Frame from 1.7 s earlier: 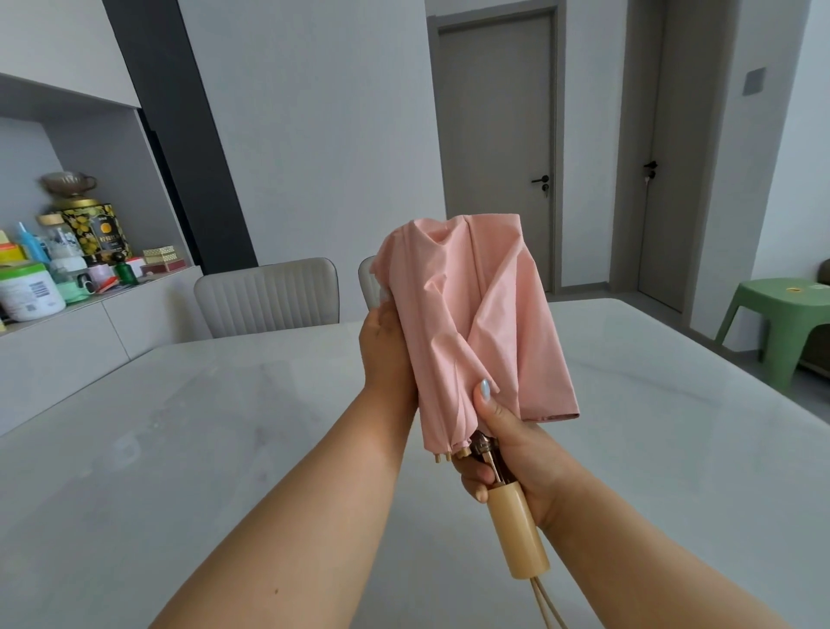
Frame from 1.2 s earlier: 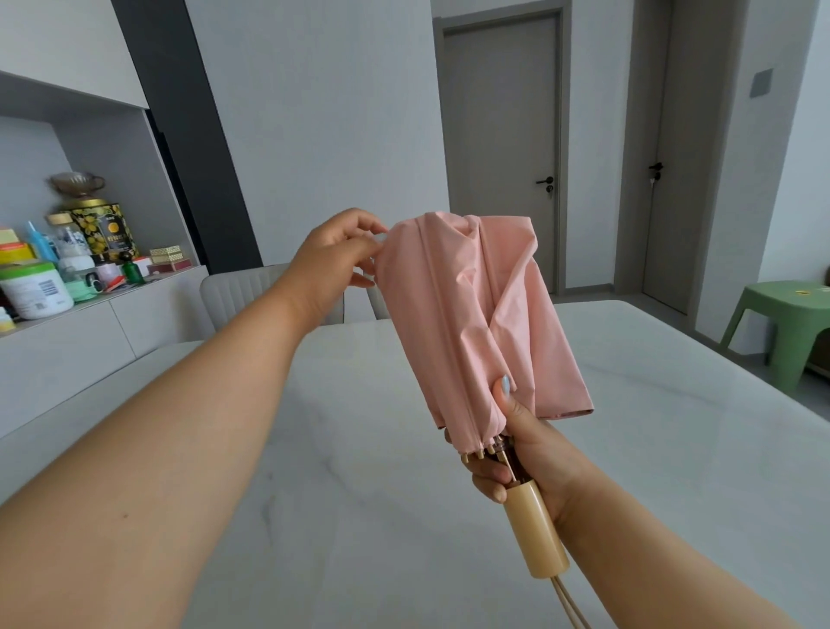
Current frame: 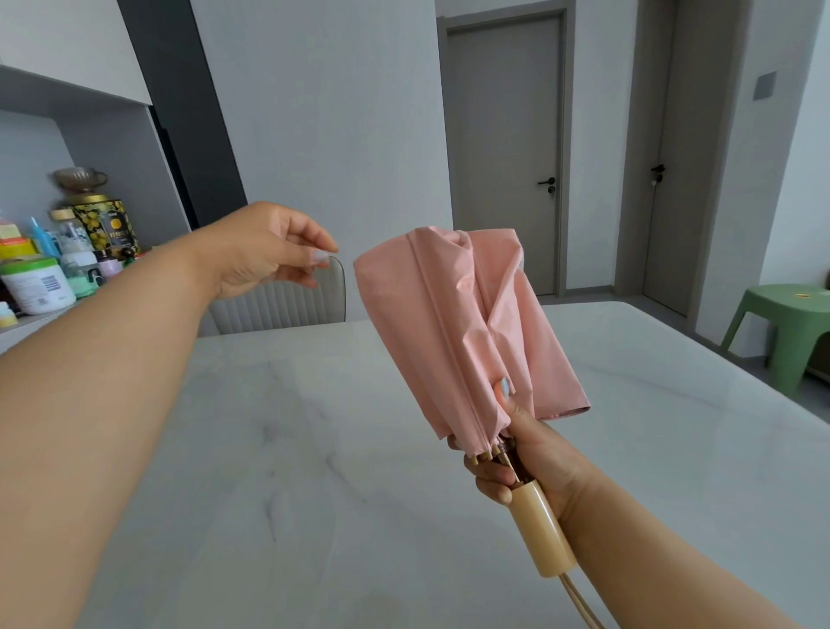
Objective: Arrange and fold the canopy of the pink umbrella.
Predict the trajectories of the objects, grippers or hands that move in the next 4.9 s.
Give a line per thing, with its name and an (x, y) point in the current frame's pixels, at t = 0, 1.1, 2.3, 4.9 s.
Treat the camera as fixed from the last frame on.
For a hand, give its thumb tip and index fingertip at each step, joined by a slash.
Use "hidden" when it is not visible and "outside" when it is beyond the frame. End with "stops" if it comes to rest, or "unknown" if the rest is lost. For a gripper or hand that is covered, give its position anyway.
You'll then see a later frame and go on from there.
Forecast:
pink folding umbrella: (469, 363) (469, 366) (475, 365) (428, 329)
left hand: (328, 258)/(336, 256) (382, 259)/(383, 252) (392, 264)/(384, 273) unknown
right hand: (492, 388)/(454, 433) (470, 399)/(489, 452) (479, 390)/(497, 444) (477, 388)/(436, 432)

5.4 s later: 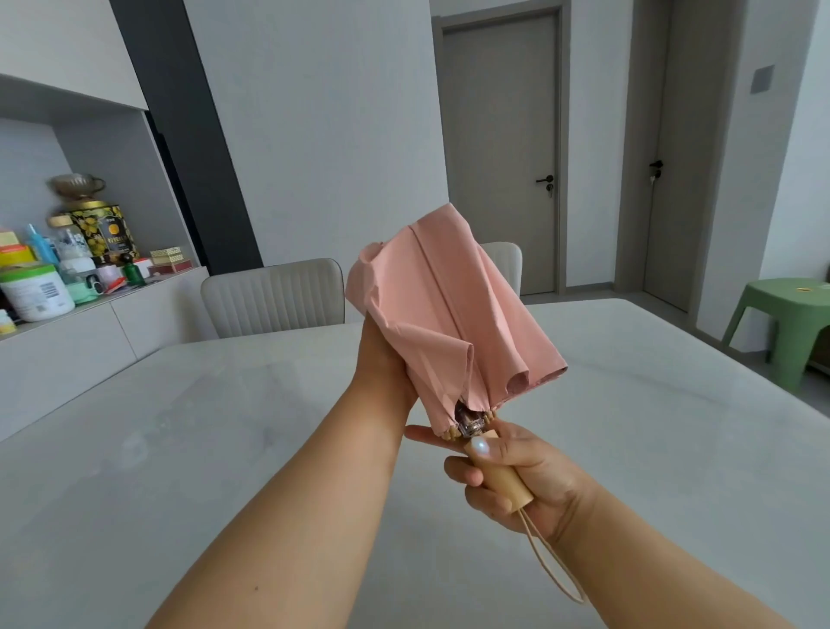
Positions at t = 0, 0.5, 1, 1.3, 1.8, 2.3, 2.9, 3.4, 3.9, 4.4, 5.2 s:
pink folding umbrella: (441, 335) (448, 343) (452, 338) (464, 335) (463, 337) (489, 338) (500, 337) (501, 335) (499, 335) (484, 334) (469, 339)
left hand: (388, 278)/(419, 298) (404, 283)/(438, 311) (386, 195)/(399, 232) (385, 186)/(382, 232) (398, 240)/(395, 232) (439, 317)/(443, 324) (470, 336)/(445, 373) (452, 366)/(444, 384) (404, 371)/(414, 368) (380, 312)/(382, 338) (369, 238)/(368, 279)
right hand: (469, 465)/(424, 422) (468, 481)/(439, 435) (467, 477)/(453, 453) (474, 462)/(456, 407) (474, 462)/(455, 413) (478, 442)/(476, 415) (486, 430)/(484, 401) (482, 431)/(481, 402) (479, 433)/(480, 410) (479, 440)/(478, 419) (479, 454)/(461, 407)

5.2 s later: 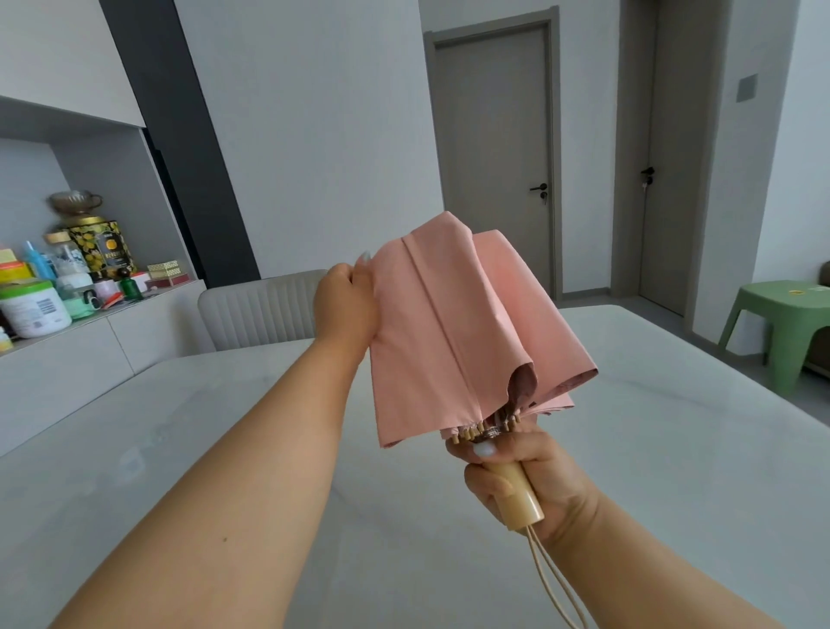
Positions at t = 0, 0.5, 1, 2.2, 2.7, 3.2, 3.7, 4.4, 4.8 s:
left hand: (361, 251)/(361, 292) (421, 272)/(407, 274) (414, 284)/(442, 303) (385, 187)/(385, 237) (425, 223)/(415, 237) (400, 221)/(412, 214) (400, 215)/(413, 214) (433, 222)/(426, 209) (415, 222)/(405, 196)
right hand: (470, 464)/(452, 418) (455, 469)/(450, 434) (470, 444)/(424, 427) (448, 450)/(452, 446) (449, 455)/(450, 437) (446, 465)/(443, 450) (448, 462)/(447, 443) (457, 449)/(460, 432) (460, 445)/(463, 430)

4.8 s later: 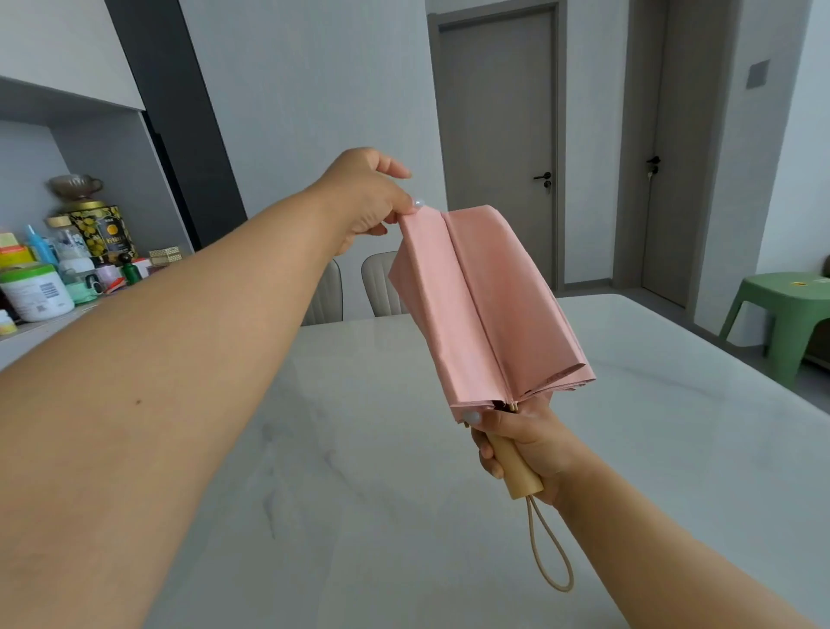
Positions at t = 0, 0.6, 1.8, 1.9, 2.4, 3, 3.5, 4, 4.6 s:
pink folding umbrella: (476, 329) (482, 336) (455, 350) (452, 350) (456, 352) (475, 347) (475, 345) (479, 347) (462, 349)
left hand: (419, 204)/(408, 179) (395, 276)/(390, 291) (405, 278)/(440, 296) (398, 280)/(443, 293) (404, 286)/(443, 305) (434, 241)/(417, 244) (412, 233)/(397, 239) (411, 247)/(410, 263) (363, 264)/(370, 287)
right hand: (461, 426)/(464, 411) (455, 417)/(462, 413) (441, 418)/(449, 434) (437, 427)/(442, 432) (445, 435)/(446, 429) (460, 428)/(455, 427) (462, 425)/(458, 423) (459, 430)/(459, 420) (458, 436)/(456, 427)

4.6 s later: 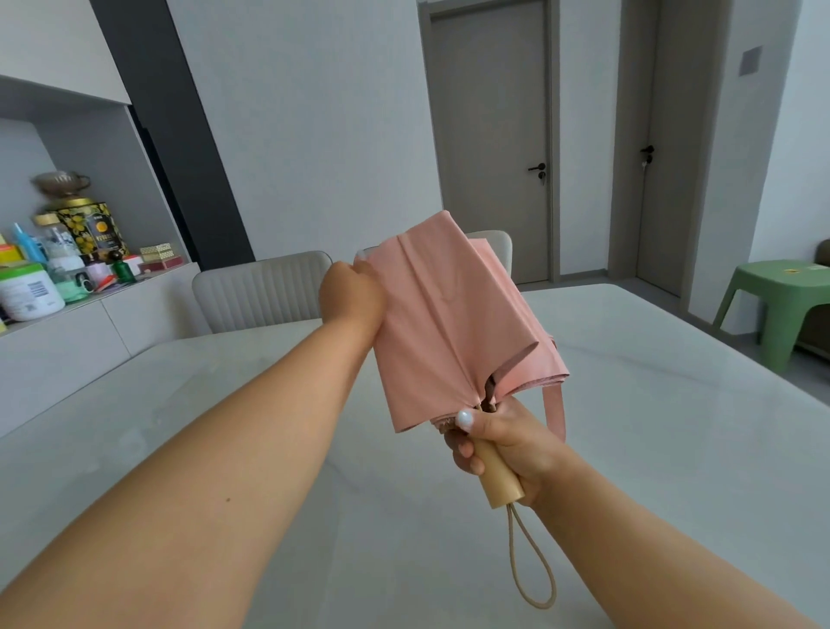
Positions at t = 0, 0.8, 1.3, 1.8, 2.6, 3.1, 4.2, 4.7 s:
left hand: (352, 256)/(361, 280) (427, 291)/(401, 288) (410, 292)/(446, 304) (418, 291)/(432, 299) (407, 183)/(388, 224) (395, 211)/(372, 212) (370, 169)/(368, 212) (404, 206)/(380, 210)
right hand: (447, 426)/(446, 418) (441, 410)/(441, 424) (434, 419)/(418, 401) (454, 420)/(452, 414) (450, 434)/(445, 419) (446, 436)/(442, 426) stops

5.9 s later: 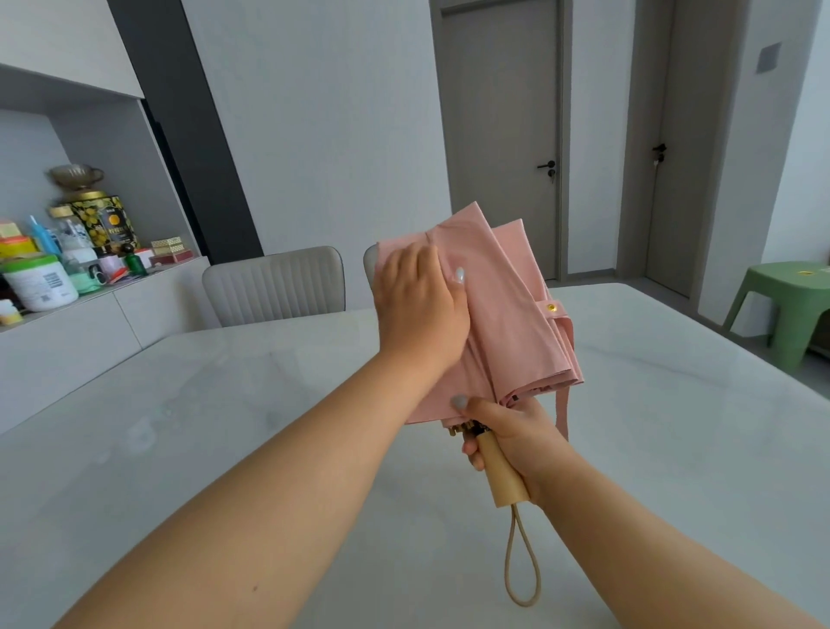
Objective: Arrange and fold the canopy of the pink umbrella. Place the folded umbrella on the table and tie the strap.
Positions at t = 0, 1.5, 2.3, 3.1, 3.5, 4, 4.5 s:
pink folding umbrella: (473, 337) (432, 345) (413, 358) (390, 379) (383, 386) (380, 385) (399, 384)
left hand: (451, 266)/(433, 252) (413, 322)/(442, 319) (402, 336)/(422, 329) (390, 353)/(421, 346) (391, 368)/(420, 372) (390, 366)/(423, 369) (406, 361)/(427, 362)
right hand: (452, 404)/(453, 413) (437, 469)/(450, 460) (434, 471)/(460, 456) (429, 476)/(448, 468) (419, 481)/(430, 487) (420, 482)/(438, 477) (425, 473)/(439, 477)

